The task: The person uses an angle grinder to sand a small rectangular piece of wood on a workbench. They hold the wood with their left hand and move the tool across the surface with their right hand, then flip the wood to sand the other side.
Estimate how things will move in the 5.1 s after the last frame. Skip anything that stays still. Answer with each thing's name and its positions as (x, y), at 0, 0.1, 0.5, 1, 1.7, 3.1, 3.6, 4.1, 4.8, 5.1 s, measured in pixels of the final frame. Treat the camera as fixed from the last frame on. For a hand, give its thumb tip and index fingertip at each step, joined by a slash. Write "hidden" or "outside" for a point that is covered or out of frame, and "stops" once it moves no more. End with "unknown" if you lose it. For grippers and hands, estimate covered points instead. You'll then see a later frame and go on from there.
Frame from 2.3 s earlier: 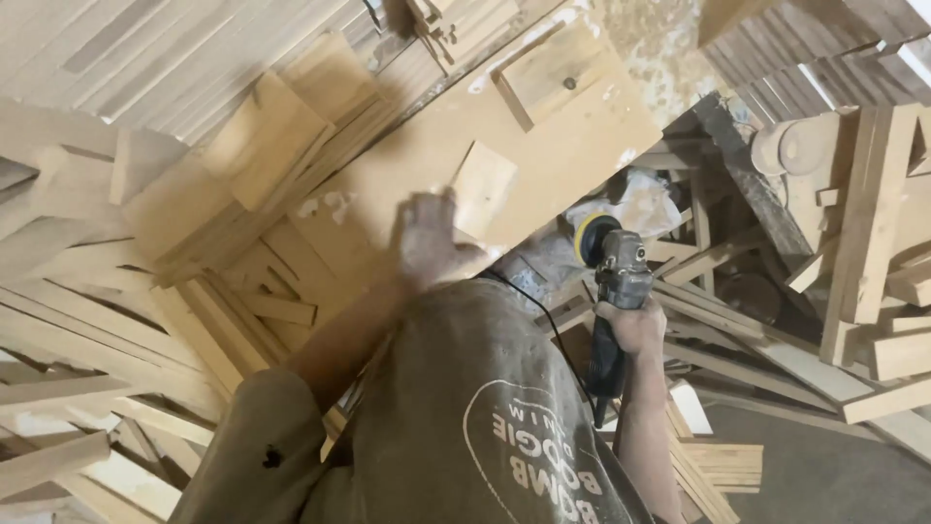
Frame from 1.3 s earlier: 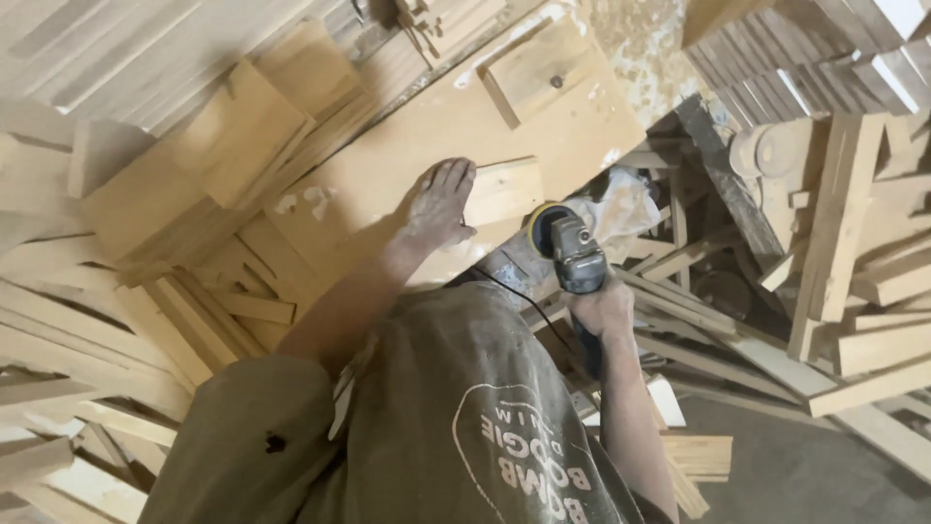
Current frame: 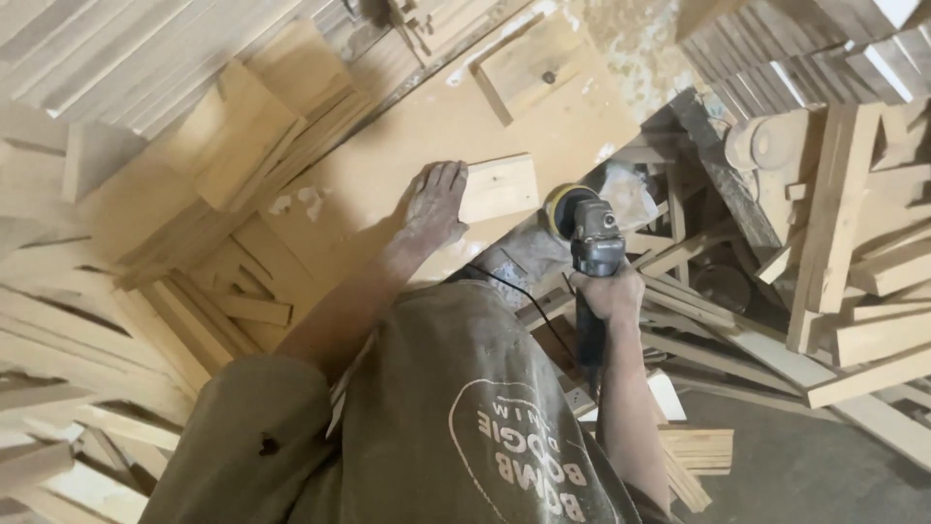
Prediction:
angle grinder with yellow sanding disc: (595, 255) (600, 266) (595, 296) (568, 274) (568, 229) (594, 282) (578, 293) (539, 228) (534, 260) (593, 265)
small pale wood block: (487, 191) (488, 189) (517, 187) (482, 198) (482, 196) (447, 173) (492, 181) (482, 204) stops
left hand: (464, 228)/(463, 167) (474, 231)/(471, 163) (550, 222)/(564, 151) (458, 232)/(457, 169) (456, 228)/(459, 171) (455, 232)/(414, 183) (459, 195)/(487, 144) (457, 235)/(465, 178) stops
right hand: (577, 278)/(602, 267) (576, 288)/(603, 281) (568, 316)/(591, 311) (554, 300)/(577, 287) (563, 259)/(576, 243) (565, 298)/(591, 291) (558, 315)/(580, 306) (535, 264)/(549, 242) (546, 290)/(552, 275) (580, 295)/(598, 281)

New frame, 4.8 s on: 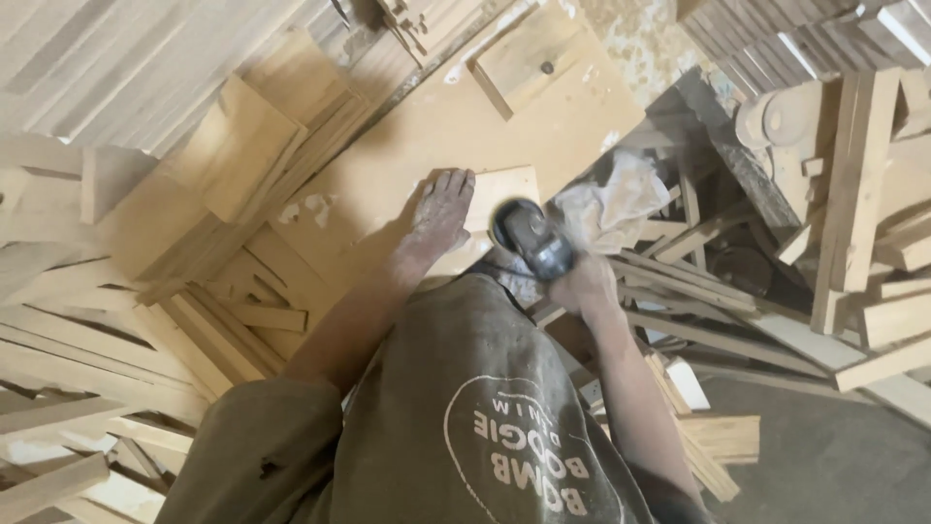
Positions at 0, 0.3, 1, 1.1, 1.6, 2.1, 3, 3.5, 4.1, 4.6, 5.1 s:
angle grinder with yellow sanding disc: (544, 253) (604, 256) (644, 267) (650, 273) (652, 282) (592, 258) (546, 234) (575, 247) (595, 257) (601, 275) (561, 252)
small pale wood block: (490, 199) (493, 201) outside outside outside hidden hidden hidden hidden hidden hidden
small wood block with dark knots: (529, 57) (529, 57) (529, 57) (529, 57) (512, 97) (489, 192) (489, 196) (493, 193) (471, 173) (499, 186) (486, 197)
left hand: (466, 234)/(470, 174) (467, 234)/(471, 174) (464, 33)/outside (513, 98)/(509, 69) (502, 147)/(489, 92) (465, 229)/(464, 165) (465, 225)/(467, 168) (464, 224)/(466, 169) (455, 220)/(428, 161) (491, 197)/(514, 146) (469, 240)/(465, 176)
right hand: (558, 283)/(563, 268) (593, 287)/(611, 271) (625, 283)/(623, 278) (619, 280)/(625, 287) (617, 287)/(629, 282) (578, 290)/(599, 273) (542, 271)/(555, 247) (577, 271)/(587, 257) (573, 282)/(599, 272) (576, 301)/(599, 290) (558, 281)/(569, 268)

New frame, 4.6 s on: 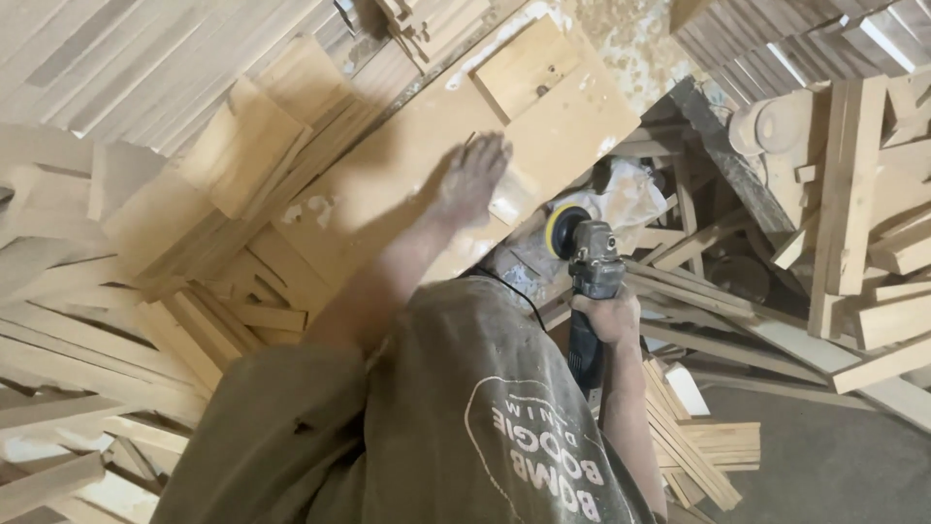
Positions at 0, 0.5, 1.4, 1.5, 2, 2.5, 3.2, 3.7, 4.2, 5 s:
angle grinder with yellow sanding disc: (595, 275) (555, 251) (546, 246) (563, 250) (604, 286) (597, 277) (559, 207) (565, 211) (543, 242) (598, 279)
left hand: (486, 198)/(509, 148) (465, 240)/(461, 177) (461, 235)/(463, 174) (462, 234)/(463, 174) (525, 213)/(530, 153) (467, 235)/(469, 177) (466, 233)/(466, 175) (465, 232)/(464, 174) (465, 234)/(465, 174) (496, 249)/(516, 218)
right hand: (570, 300)/(594, 290) (552, 279)/(563, 267) (552, 275)/(559, 258) (569, 279)/(571, 270) (581, 304)/(594, 297) (572, 300)/(596, 293) (551, 243)/(566, 222) (550, 245)/(572, 224) (551, 271)/(556, 257) (572, 301)/(595, 293)

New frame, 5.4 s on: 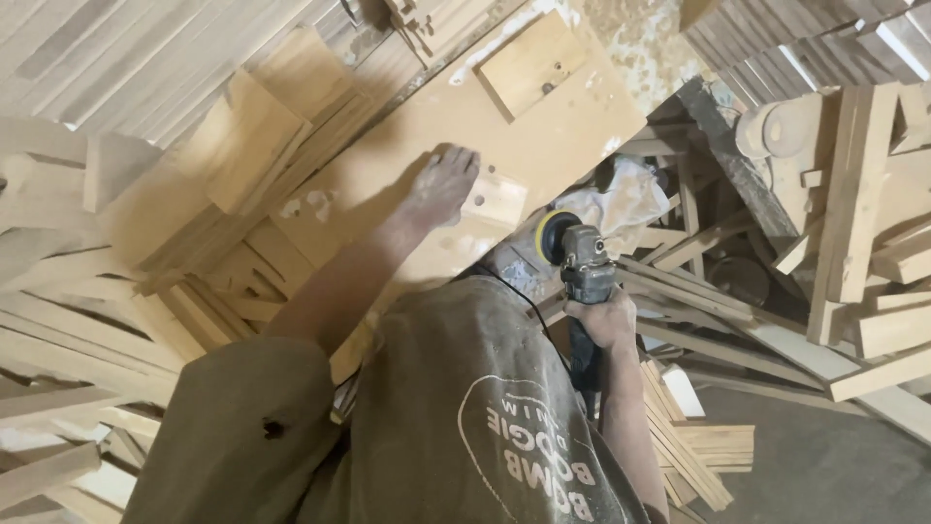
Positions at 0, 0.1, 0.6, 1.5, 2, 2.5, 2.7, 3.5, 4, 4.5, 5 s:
angle grinder with yellow sanding disc: (585, 278) (577, 273) (542, 202) (586, 247) (644, 276) (654, 292) (653, 295) (581, 276) (604, 291) (573, 275) (585, 240)
small wood block with dark knots: (482, 194) (483, 197) (476, 202) (484, 199) (485, 42) outside outside hidden hidden hidden hidden
small wood block with edge knots: (532, 65) (532, 65) (532, 65) (532, 65) (532, 65) (532, 65) (529, 70) (499, 211) (531, 149) (511, 212) (504, 212)
left hand: (466, 203)/(479, 159) (465, 234)/(466, 173) (458, 236)/(455, 177) (458, 235)/(456, 175) (479, 120)/(431, 25) (536, 120)/(512, 56) (512, 128)/(499, 72) (465, 242)/(472, 183) (504, 187)/(508, 117) (481, 240)/(485, 182) (477, 241)/(481, 184)
right hand: (566, 306)/(589, 296) (562, 303)/(584, 287) (538, 236)/(552, 211) (589, 277)/(594, 268) (616, 281)/(629, 276) (622, 296)/(634, 293) (624, 302)/(640, 295) (562, 308)/(588, 293) (577, 314)/(602, 306) (557, 305)/(586, 285) (590, 269)/(599, 259)

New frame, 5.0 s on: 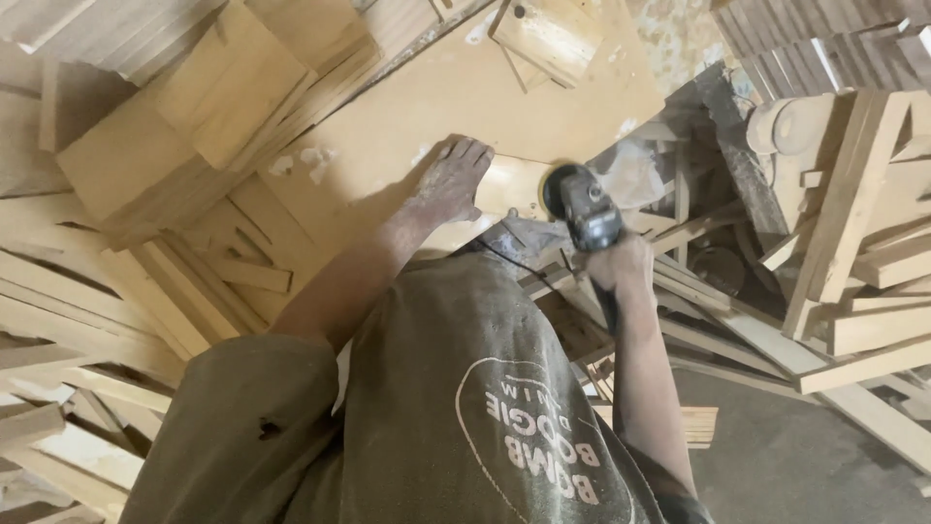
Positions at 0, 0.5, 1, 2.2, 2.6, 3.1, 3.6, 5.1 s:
angle grinder with yellow sanding disc: (592, 224) (599, 236) (568, 265) (576, 255) (570, 192) (547, 223) (621, 265) (585, 215)
left hand: (478, 215)/(487, 155) (477, 212)/(488, 153) (479, 215)/(490, 153) (472, 216)/(482, 145) (469, 209)/(476, 145) (468, 210)/(476, 145) (484, 219)/(482, 165) (461, 193)/(477, 140)
right hand: (595, 255)/(603, 244) (592, 268)/(608, 247) (556, 298)/(579, 273) (559, 285)/(582, 268) (557, 222)/(576, 198) (558, 251)/(561, 239) (594, 280)/(609, 275) (580, 251)/(595, 230)

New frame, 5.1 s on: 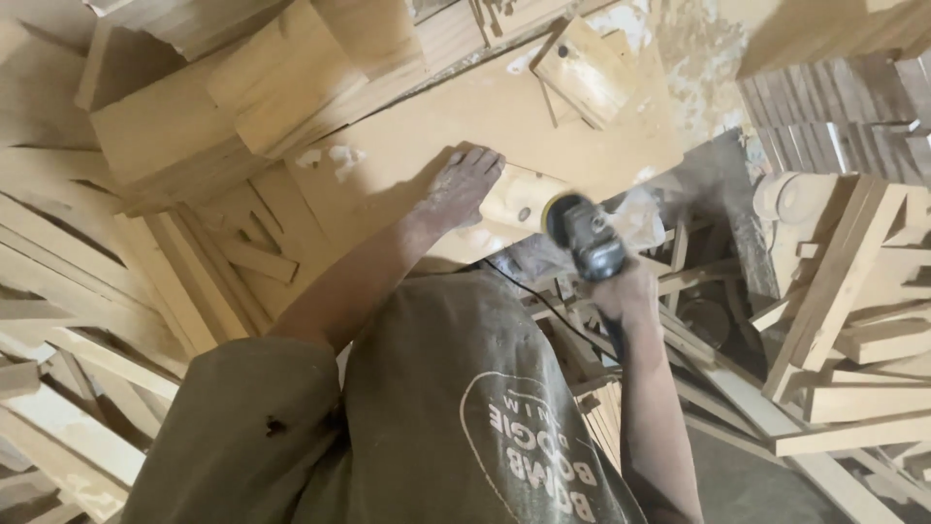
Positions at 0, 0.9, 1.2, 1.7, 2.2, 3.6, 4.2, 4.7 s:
angle grinder with yellow sanding disc: (596, 252) (555, 263) (615, 285) (611, 315) (591, 306) (562, 261) (623, 296) (645, 323)
small wood block with edge knots: (519, 198) (517, 195) (518, 195) (517, 195) (509, 190) (508, 192) (510, 192) (602, 34)
left hand: (477, 211)/(501, 163) (476, 216)/(500, 161) (478, 216)/(498, 159) (493, 262)/(516, 231) (466, 203)/(497, 155) (470, 220)/(488, 163) (483, 231)/(490, 161) (584, 93)/(569, 27)
right hand: (588, 285)/(603, 267) (553, 292)/(567, 271) (595, 312)/(616, 303) (583, 321)/(594, 318) (562, 323)/(579, 318) (564, 291)/(571, 278) (593, 301)/(605, 304) (623, 332)/(637, 315)

